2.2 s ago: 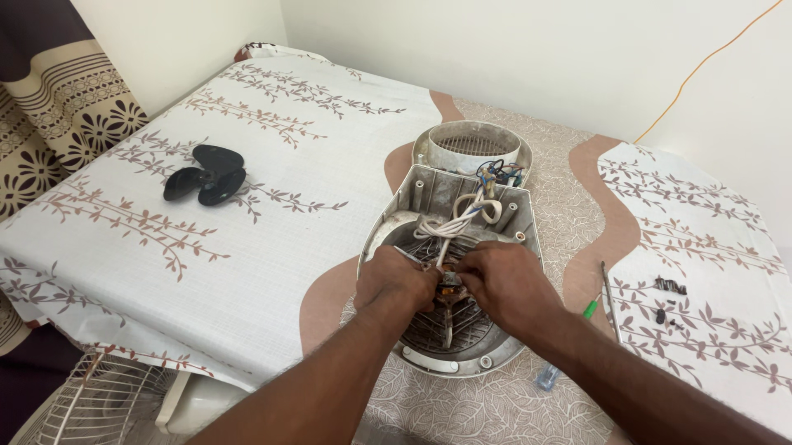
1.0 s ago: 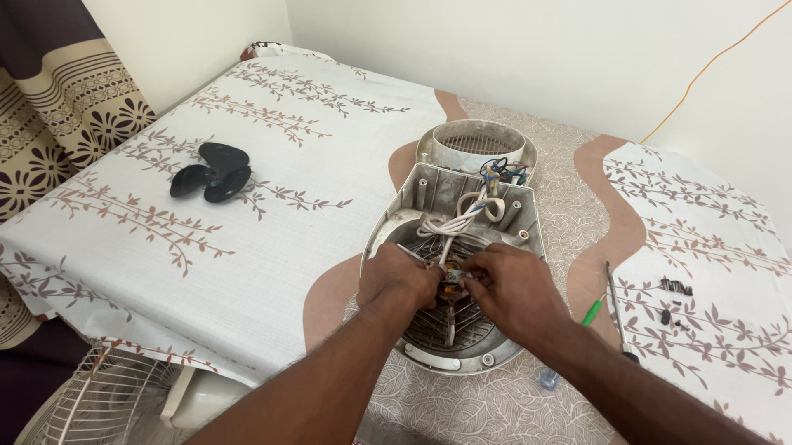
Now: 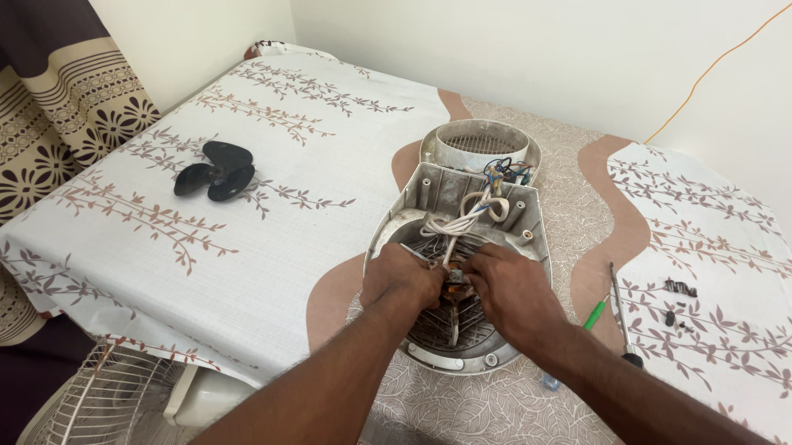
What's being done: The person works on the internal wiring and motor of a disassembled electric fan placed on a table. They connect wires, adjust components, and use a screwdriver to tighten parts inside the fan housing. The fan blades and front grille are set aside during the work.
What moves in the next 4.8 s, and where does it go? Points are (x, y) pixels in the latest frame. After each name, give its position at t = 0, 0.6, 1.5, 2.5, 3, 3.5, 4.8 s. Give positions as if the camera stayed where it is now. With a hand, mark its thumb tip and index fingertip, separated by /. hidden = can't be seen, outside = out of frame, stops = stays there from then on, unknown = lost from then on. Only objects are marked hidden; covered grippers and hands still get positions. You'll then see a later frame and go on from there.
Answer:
left hand: (449, 274)/(432, 282) (448, 273)/(433, 280) (448, 272)/(431, 276) (448, 271)/(431, 275) (448, 272)/(430, 273) (446, 268)/(426, 273) (590, 279)/(587, 275)
right hand: (470, 276)/(471, 277) (464, 276)/(474, 272) (464, 275)/(472, 270) (481, 280)/(470, 264) (475, 279)/(471, 270) (486, 283)/(493, 269) (606, 293)/(611, 295)

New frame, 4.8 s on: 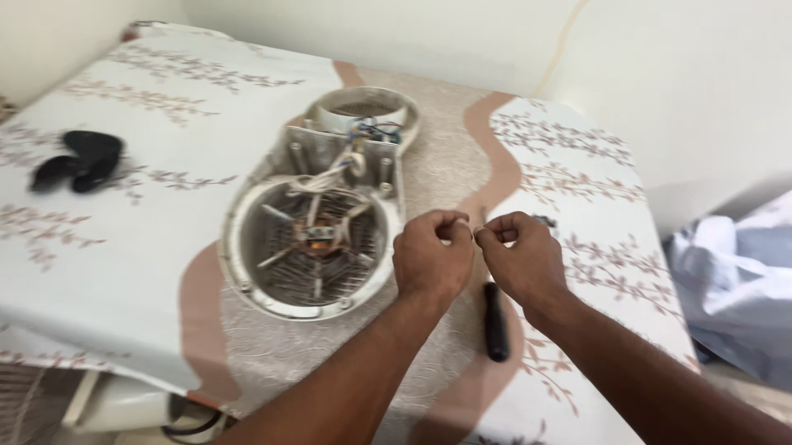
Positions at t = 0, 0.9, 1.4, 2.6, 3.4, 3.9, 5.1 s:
black-handled screwdriver: (490, 284) (489, 291) (496, 238) (400, 152) (362, 150) stops
fan motor with metal bracket: (321, 236) (321, 236) (321, 236) (330, 234) (336, 239) stops
left hand: (461, 223)/(462, 221) (453, 261)/(473, 279) (482, 217)/(482, 227) (323, 240)/(322, 223) (336, 247)/(331, 235) (323, 271)/(334, 232) (327, 268)/(335, 228)
right hand: (481, 236)/(490, 237) (486, 310)/(490, 318) (504, 269)/(508, 255) (436, 104)/(457, 85) (398, 106)/(425, 81) (396, 111)/(423, 89) (395, 104)/(420, 80)

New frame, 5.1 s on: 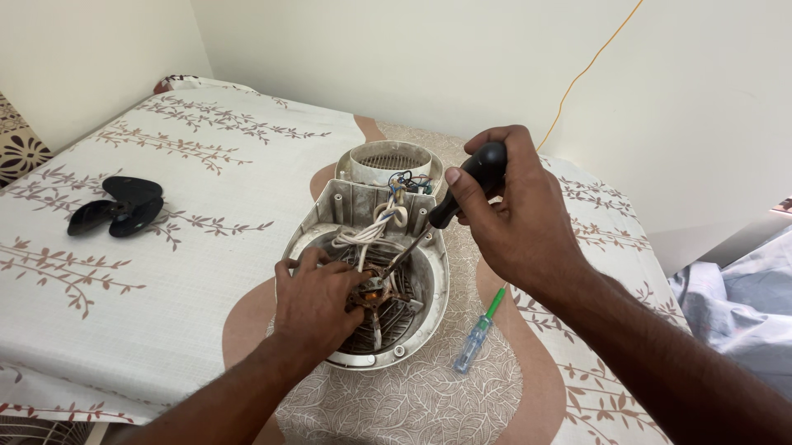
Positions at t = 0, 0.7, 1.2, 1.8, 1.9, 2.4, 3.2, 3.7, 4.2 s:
right hand: (455, 172)/(473, 152) (439, 183)/(452, 159) (444, 197)/(451, 171) (437, 201)/(477, 182) (436, 199)/(472, 185) (443, 192)/(460, 169) (444, 203)/(456, 177) (442, 216)/(443, 189) (442, 213)/(448, 185)

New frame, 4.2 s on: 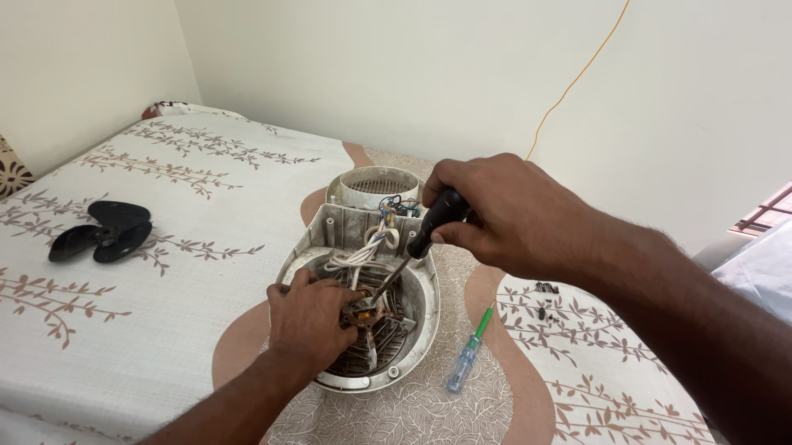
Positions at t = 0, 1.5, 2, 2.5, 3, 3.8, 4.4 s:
right hand: (431, 238)/(435, 210) (434, 243)/(448, 218) (429, 232)/(479, 229) (436, 241)/(476, 233) (436, 250)/(460, 231) (430, 241)/(428, 228) (449, 226)/(465, 229)

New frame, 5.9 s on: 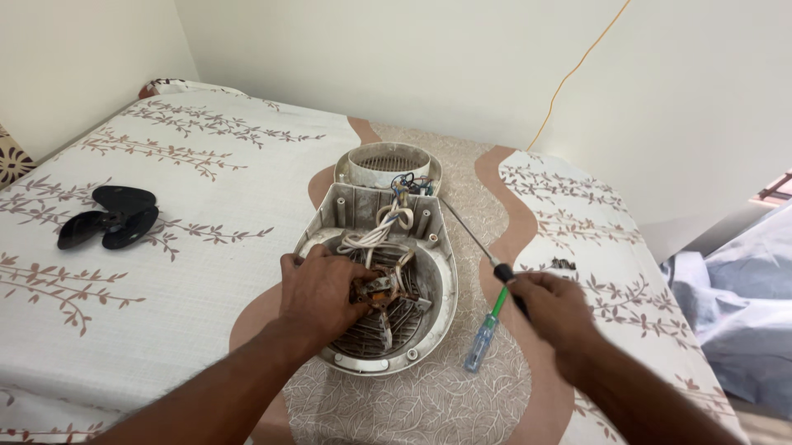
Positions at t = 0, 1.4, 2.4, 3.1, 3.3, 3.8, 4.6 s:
black-handled screwdriver: (499, 267) hidden (464, 317) stops
right hand: (512, 285)/(507, 291) (395, 290)/(404, 287) (401, 294)/(397, 285) (398, 296)/(394, 285) (396, 298)/(392, 287) stops

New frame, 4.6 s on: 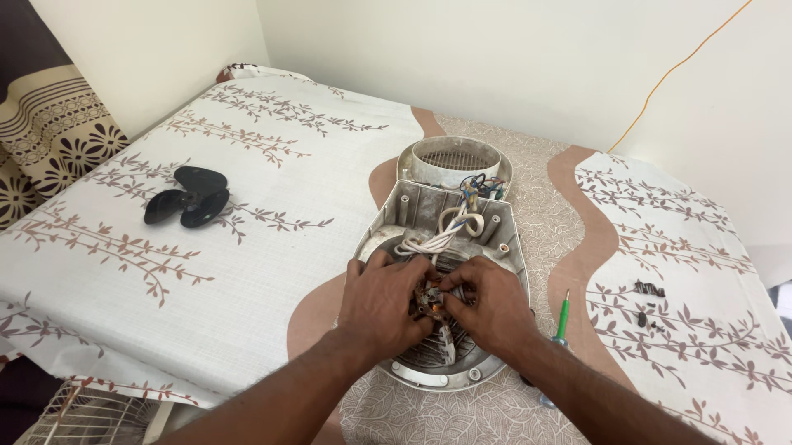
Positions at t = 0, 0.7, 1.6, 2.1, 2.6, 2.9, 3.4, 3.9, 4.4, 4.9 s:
left hand: (426, 327)/(423, 280) (426, 329)/(426, 289) (430, 326)/(429, 288) (429, 329)/(427, 290) (428, 328)/(428, 290) stops

